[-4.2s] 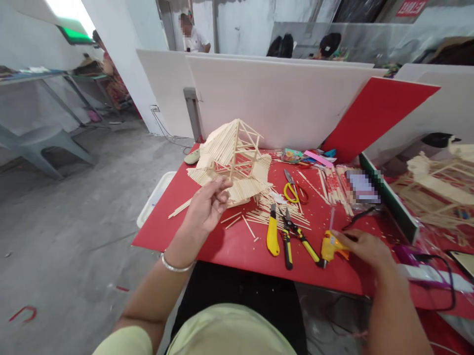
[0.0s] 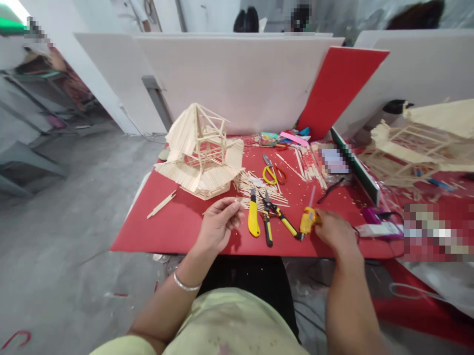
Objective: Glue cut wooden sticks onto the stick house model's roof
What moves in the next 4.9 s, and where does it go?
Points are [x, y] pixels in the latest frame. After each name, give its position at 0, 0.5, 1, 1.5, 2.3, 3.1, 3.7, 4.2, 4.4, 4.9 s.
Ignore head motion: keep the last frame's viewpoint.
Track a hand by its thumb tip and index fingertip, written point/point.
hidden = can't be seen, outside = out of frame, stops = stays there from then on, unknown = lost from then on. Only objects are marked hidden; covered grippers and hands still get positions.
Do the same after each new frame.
yellow hot glue gun: [309, 220] [317, 214] [281, 181] [225, 127] [224, 127] [220, 128] [219, 128] [223, 127] stops
thin wooden stick: [233, 202] [183, 175] [177, 162] [169, 157] stops
left hand: [238, 203]/[235, 200] [195, 174]/[195, 175] [190, 161]/[189, 163] [188, 159]/[188, 160] [184, 154]/[186, 157] [184, 155]/[186, 159] [184, 154]/[186, 159] [185, 152]/[187, 159] stops
right hand: [319, 222]/[313, 213] [327, 220]/[323, 216] unknown

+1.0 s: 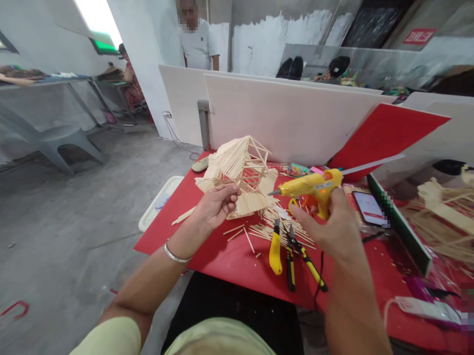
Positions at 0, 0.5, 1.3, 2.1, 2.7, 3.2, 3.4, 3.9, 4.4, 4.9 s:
yellow hot glue gun: [321, 225] [280, 165] [277, 164] [273, 164] [272, 164] [276, 163] stops
thin wooden stick: [227, 185] [219, 179] stops
left hand: [239, 188]/[236, 188] [237, 185]/[235, 186] [237, 181]/[234, 182] stops

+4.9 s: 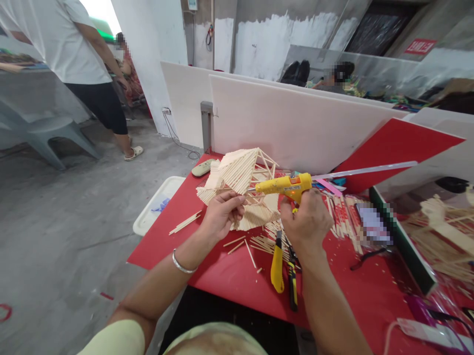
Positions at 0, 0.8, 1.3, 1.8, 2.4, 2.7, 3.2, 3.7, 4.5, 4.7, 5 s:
yellow hot glue gun: [290, 185] [291, 185] [292, 186] [293, 187] [307, 195] [326, 219] [349, 258] [341, 269] [346, 280] [346, 280] [355, 289]
thin wooden stick: [226, 191] [226, 191] [226, 192] [226, 192] [228, 196] [229, 229] hidden hidden hidden hidden hidden
left hand: [246, 198]/[240, 199] [246, 198]/[239, 199] [246, 197]/[239, 199] [247, 199]/[240, 200] [237, 206]/[232, 197] [236, 233]/[235, 231] [292, 274]/[285, 275] [310, 284]/[300, 284] [286, 280]/[284, 279] [285, 277]/[284, 276] [279, 272]/[279, 272]
right hand: [288, 198]/[296, 196] [288, 198]/[296, 194] [289, 198]/[297, 194] [290, 199]/[299, 196] [296, 206]/[315, 208] [306, 235]/[331, 244] [358, 289]/[366, 294] [356, 297]/[357, 293] [367, 307]/[371, 305] [363, 299]/[363, 288] [328, 267]/[322, 263]

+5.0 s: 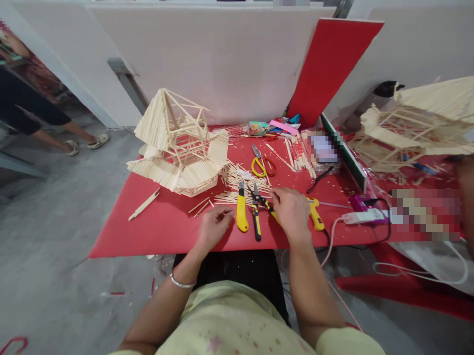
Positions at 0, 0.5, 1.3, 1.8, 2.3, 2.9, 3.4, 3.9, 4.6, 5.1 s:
cut wooden stick: [146, 205] [146, 205] [146, 205] [146, 205] [146, 205] [146, 205] [146, 205] [143, 205] [174, 202] [150, 188]
left hand: [232, 213]/[234, 214] [236, 186]/[240, 186] [235, 187]/[236, 188] [234, 186]/[235, 186] unknown
right hand: [274, 194]/[272, 193] [252, 183]/[252, 183] [248, 178]/[249, 178] [239, 175]/[240, 175] [272, 190]/[270, 187] [243, 202]/[242, 199] [183, 227]/[185, 227] [181, 230]/[183, 230] [209, 165]/[212, 161] [200, 196]/[195, 181]

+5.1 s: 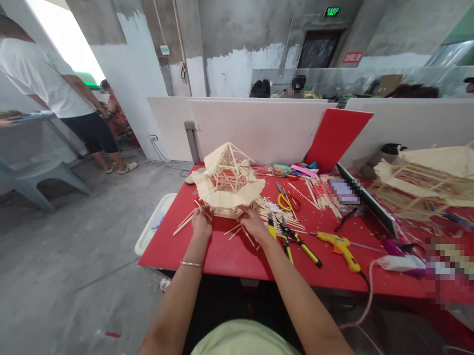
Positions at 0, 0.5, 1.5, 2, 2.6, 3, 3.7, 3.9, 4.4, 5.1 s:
yellow hot glue gun: [338, 244] [338, 244] [341, 215] [293, 169] [261, 150] [255, 146] [258, 139] [258, 132] [250, 133] [252, 134]
cut wooden stick: [201, 208] [209, 198] [225, 174] [224, 162] [223, 160] stops
left hand: [203, 205]/[205, 209] [212, 202]/[212, 197] [227, 182]/[228, 186] [225, 170]/[225, 176] [223, 168]/[221, 175] stops
right hand: [241, 220]/[236, 208] [267, 233]/[261, 227] [337, 233]/[342, 228] [294, 175]/[291, 183] [256, 155]/[263, 156] [250, 151]/[257, 149] [253, 145]/[261, 140] [252, 139]/[261, 133] [250, 141]/[255, 132] [252, 142]/[257, 134]

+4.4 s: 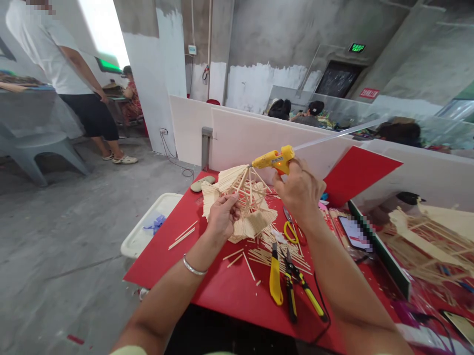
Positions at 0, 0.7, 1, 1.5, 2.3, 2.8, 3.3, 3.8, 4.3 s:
yellow hot glue gun: [277, 160] [279, 161] [276, 171] [268, 180] [271, 177] [281, 160] stops
cut wooden stick: [242, 181] [243, 181] [238, 186] [238, 191] [239, 190] [243, 183] stops
left hand: [239, 194]/[235, 199] [240, 193]/[238, 199] [235, 196]/[234, 203] [234, 204]/[232, 210] [238, 203]/[235, 208] [241, 195]/[238, 201] [241, 193]/[239, 199] [240, 192]/[237, 199] [232, 194]/[235, 199]
right hand: [279, 173]/[287, 163] [282, 174]/[287, 165] [278, 183]/[285, 175] [275, 192]/[279, 186] [277, 189]/[282, 182] [283, 174]/[289, 167] stops

